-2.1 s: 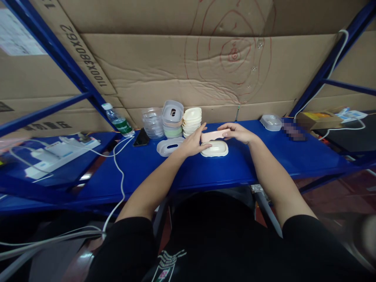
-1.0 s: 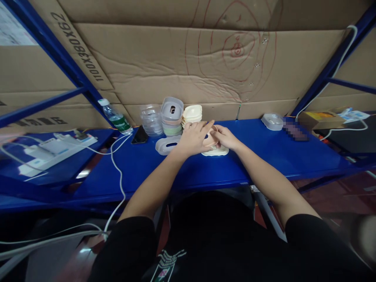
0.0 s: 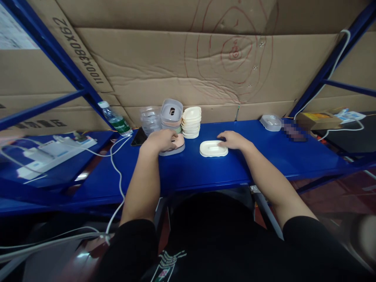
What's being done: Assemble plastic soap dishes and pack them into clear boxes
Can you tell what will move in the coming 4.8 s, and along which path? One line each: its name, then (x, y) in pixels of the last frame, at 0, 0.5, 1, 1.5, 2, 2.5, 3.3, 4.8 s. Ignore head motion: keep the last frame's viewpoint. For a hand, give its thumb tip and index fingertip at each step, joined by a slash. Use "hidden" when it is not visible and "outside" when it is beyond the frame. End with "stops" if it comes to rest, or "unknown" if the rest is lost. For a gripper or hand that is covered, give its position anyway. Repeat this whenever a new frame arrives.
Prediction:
pink slotted soap dish shell: (175, 143) (165, 144) stops
cream soap dish base: (214, 149) (212, 142) (215, 133) (193, 106) (195, 111) stops
grey slotted soap dish shell: (271, 123) (271, 123) (271, 123) (264, 120) (251, 123) (250, 123) (251, 125) (234, 137)
clear plastic lid with sticker: (271, 121) (271, 121) (271, 121) (265, 118) (251, 121) (250, 121) (251, 122) (234, 134)
left hand: (175, 148)/(177, 138) (200, 146)/(206, 137) (207, 143)/(206, 139) (196, 118)/(192, 115) (201, 117)/(197, 116) (199, 119)/(193, 118) (199, 122)/(195, 115) (218, 149)/(217, 148)
right hand: (219, 145)/(216, 140) (220, 137)/(218, 138) (222, 121)/(223, 122) (259, 122)/(266, 116) (250, 126)/(253, 120) (248, 129)/(254, 119) (250, 125)/(257, 118) (239, 151)/(233, 130)

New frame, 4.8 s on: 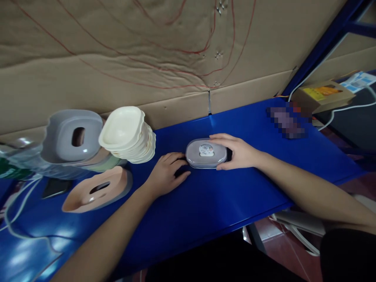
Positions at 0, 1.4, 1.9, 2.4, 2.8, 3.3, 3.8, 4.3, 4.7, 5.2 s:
grey slotted soap dish shell: (206, 154) (202, 155) (179, 168) (176, 187) (176, 187) (176, 187) (176, 187) (176, 187) (175, 181) (169, 191)
clear plastic lid with sticker: (206, 151) (201, 152) (177, 166) (171, 174) (175, 176) outside (17, 141) (38, 141) outside outside
left hand: (188, 170)/(189, 166) (192, 167)/(183, 146) (174, 177)/(167, 150) (170, 175)/(157, 150) (171, 188)/(165, 175) outside (23, 139)/outside (44, 135)/(1, 124) outside (178, 185)/(164, 155)
right hand: (217, 171)/(205, 141) (214, 163)/(200, 138) (191, 172)/(176, 152) (192, 153)/(189, 152) (194, 135)/(191, 148) (180, 157)/(185, 149) (184, 158)/(184, 151) (183, 160)/(183, 150) (192, 182)/(178, 154) (187, 182)/(174, 154)

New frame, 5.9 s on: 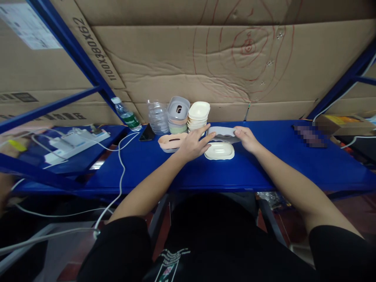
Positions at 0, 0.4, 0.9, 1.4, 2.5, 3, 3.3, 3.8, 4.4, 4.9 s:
grey slotted soap dish shell: (223, 135) (218, 137) (207, 139) (175, 138) (166, 139) stops
cream soap dish base: (220, 151) (220, 151) (220, 151) (220, 151) (220, 143) (212, 115) (200, 105) stops
left hand: (210, 146)/(214, 133) (213, 152)/(214, 135) (205, 152)/(210, 131) (179, 146)/(179, 135) (209, 149)/(210, 144) (208, 132)/(208, 127) (204, 113)/(202, 111) (204, 113)/(200, 112) (222, 157)/(221, 144) (223, 157)/(220, 142)
right hand: (232, 131)/(228, 136) (234, 126)/(224, 135) (225, 132)/(220, 135) (221, 143)/(222, 139) (224, 149)/(221, 139) (234, 129)/(232, 117) (225, 137)/(225, 123) (224, 137)/(225, 123) (231, 135)/(236, 121) (232, 137)/(239, 129)

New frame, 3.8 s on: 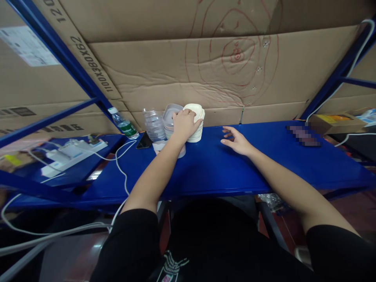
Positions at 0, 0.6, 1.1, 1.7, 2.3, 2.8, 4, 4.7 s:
cream soap dish base: (194, 112) (193, 113) (193, 113) (193, 113) (193, 113) (194, 112) (209, 109) (223, 146)
left hand: (200, 119)/(196, 117) (220, 161)/(219, 147) (221, 161)/(217, 146) unknown
right hand: (221, 141)/(221, 127) (227, 138)/(232, 125) (229, 140)/(236, 132) (230, 142)/(234, 133) unknown

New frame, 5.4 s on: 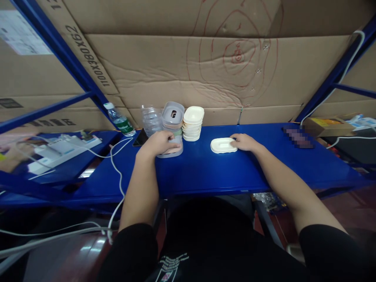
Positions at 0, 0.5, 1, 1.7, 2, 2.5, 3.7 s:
grey slotted soap dish shell: (173, 143) (181, 132) (225, 126) (221, 141) (222, 143) (221, 144) (220, 145)
left hand: (180, 146)/(170, 144) (185, 140)/(175, 138) (219, 136)/(213, 136) (213, 149)/(210, 145) (213, 152)/(208, 150) stops
right hand: (232, 144)/(229, 140) (229, 144)/(229, 142) (220, 145)/(229, 115) (226, 151)/(223, 130) (226, 152)/(223, 132) (227, 154)/(223, 135) (226, 155)/(222, 136)

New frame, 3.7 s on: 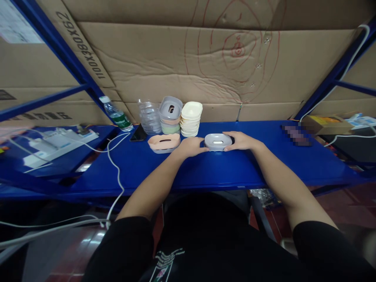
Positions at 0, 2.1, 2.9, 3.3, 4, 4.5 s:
clear plastic lid with sticker: (147, 107) (141, 100) (217, 127) (217, 135) (216, 138) (217, 139)
left hand: (209, 149)/(204, 145) (138, 92)/(135, 98) (202, 118)/(203, 129) (207, 137)/(207, 132) (207, 141)/(207, 144) (207, 140)/(205, 146)
right hand: (224, 151)/(220, 133) (223, 151)/(220, 133) (220, 144)/(225, 112) (221, 146)/(221, 123) (219, 151)/(217, 129) (219, 147)/(214, 134)

